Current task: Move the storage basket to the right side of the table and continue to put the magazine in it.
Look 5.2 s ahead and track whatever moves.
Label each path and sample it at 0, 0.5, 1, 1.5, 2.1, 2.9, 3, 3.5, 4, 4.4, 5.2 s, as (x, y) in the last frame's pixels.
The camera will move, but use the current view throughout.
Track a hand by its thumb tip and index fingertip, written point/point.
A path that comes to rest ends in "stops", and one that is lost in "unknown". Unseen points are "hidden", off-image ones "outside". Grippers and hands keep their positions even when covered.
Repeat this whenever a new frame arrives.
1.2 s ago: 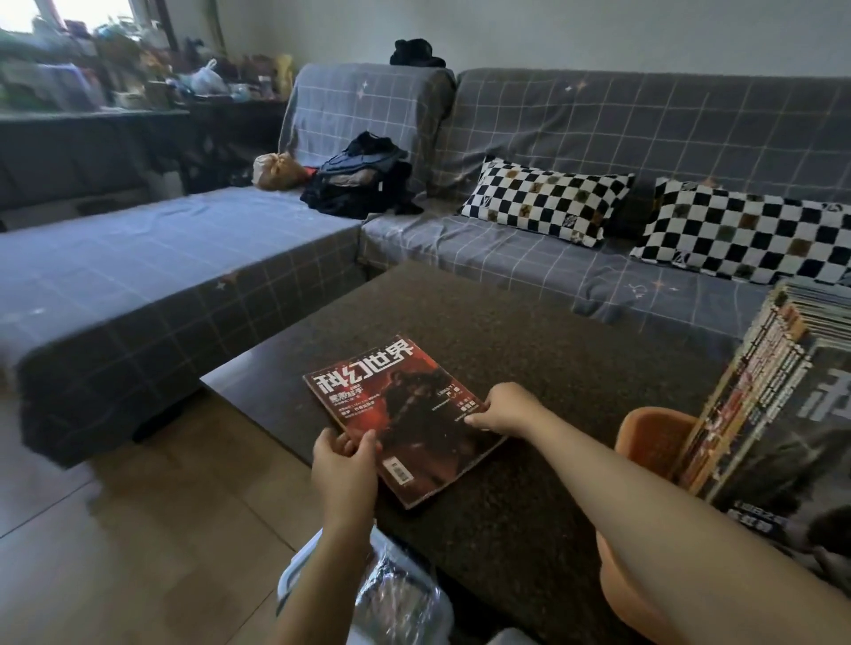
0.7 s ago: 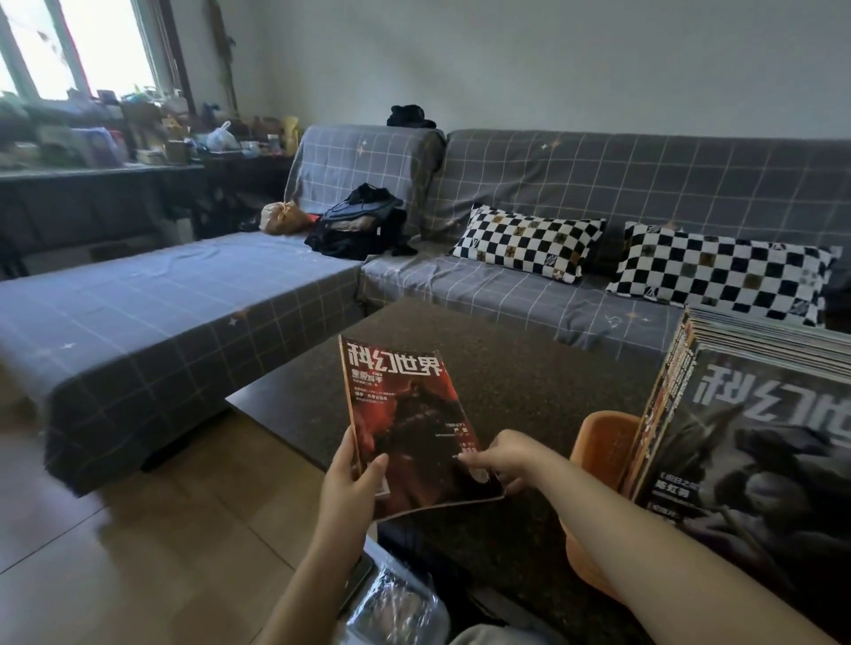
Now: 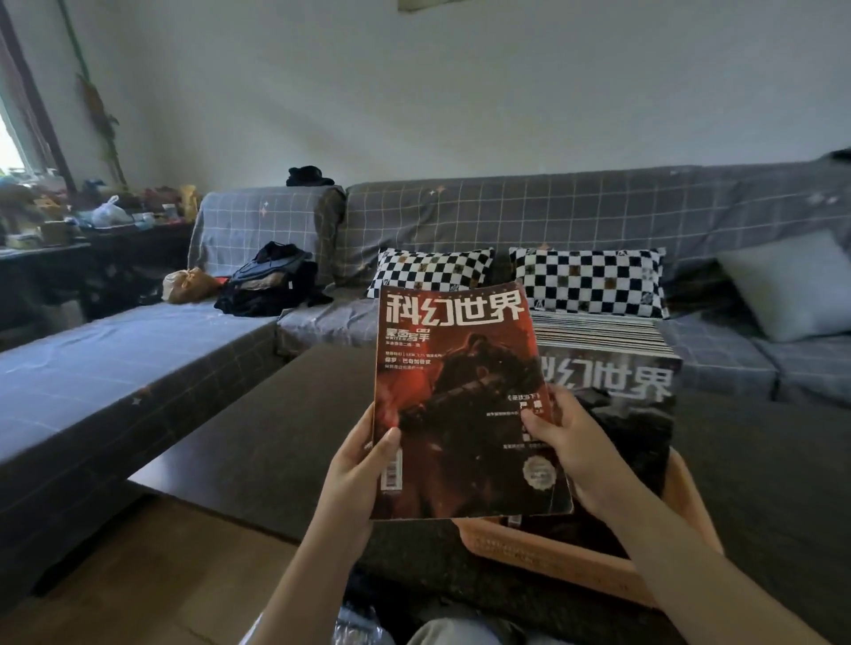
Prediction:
red-covered magazine: (465, 403) (589, 435) (585, 455) (586, 459) (581, 458) (579, 457) (579, 457) (599, 455) (719, 448) (827, 432) outside
orange plastic basket: (592, 539) (592, 539) (592, 539) (592, 539) (592, 539) (573, 517) (573, 516) (598, 516) (727, 511) (828, 491) outside
stack of magazines: (609, 406) (609, 406) (609, 406) (609, 406) (579, 349) (587, 338) (587, 338) (604, 339) (724, 333) (822, 325) outside
left hand: (399, 433)/(397, 398) (522, 443)/(519, 421) (526, 456)/(518, 447) (538, 442)/(499, 413) (550, 407)/(524, 392) (483, 484)/(451, 477) (476, 500)/(462, 492) (493, 505)/(480, 485) (618, 491)/(591, 477) (737, 471)/(698, 466) (828, 427)/(807, 431)
right hand: (517, 410)/(518, 390) (643, 458)/(656, 437) (642, 481)/(665, 441) (626, 473)/(674, 435) (613, 423)/(638, 392) (647, 533)/(718, 526) (661, 540)/(692, 537) (700, 543)/(714, 527) (819, 538)/outside outside outside

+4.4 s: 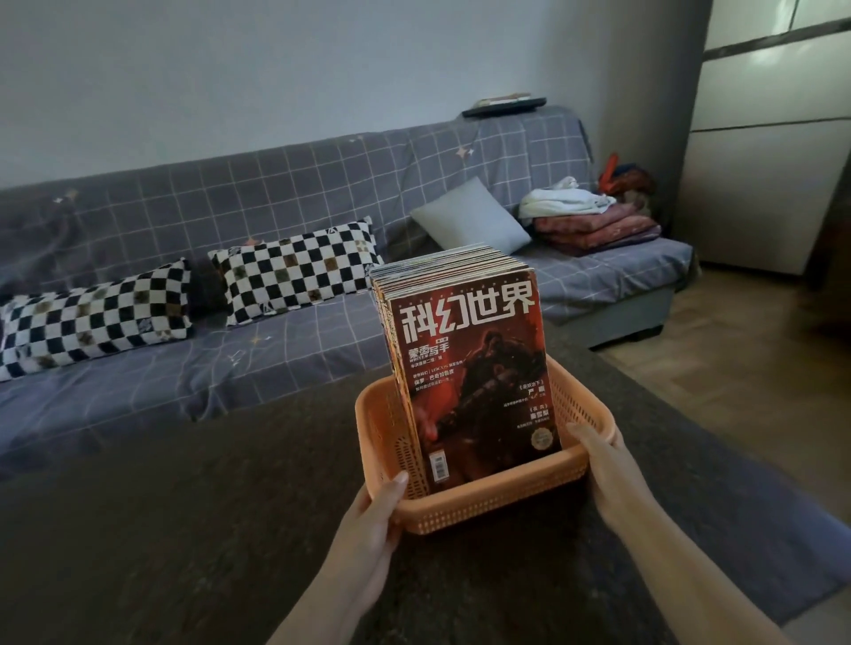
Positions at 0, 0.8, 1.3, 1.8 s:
red-covered magazine: (477, 382) (529, 311) (527, 297) (527, 297)
orange plastic basket: (484, 455) (531, 371) (529, 353) (528, 354)
stack of magazines: (444, 275) (491, 240) (491, 232) (491, 229)
left hand: (410, 477)/(394, 471) (485, 367)/(478, 372) (482, 349)/(478, 356) (483, 349)/(477, 354)
right hand: (565, 426)/(584, 414) (618, 332)/(610, 357) (613, 315)/(602, 340) (611, 312)/(600, 339)

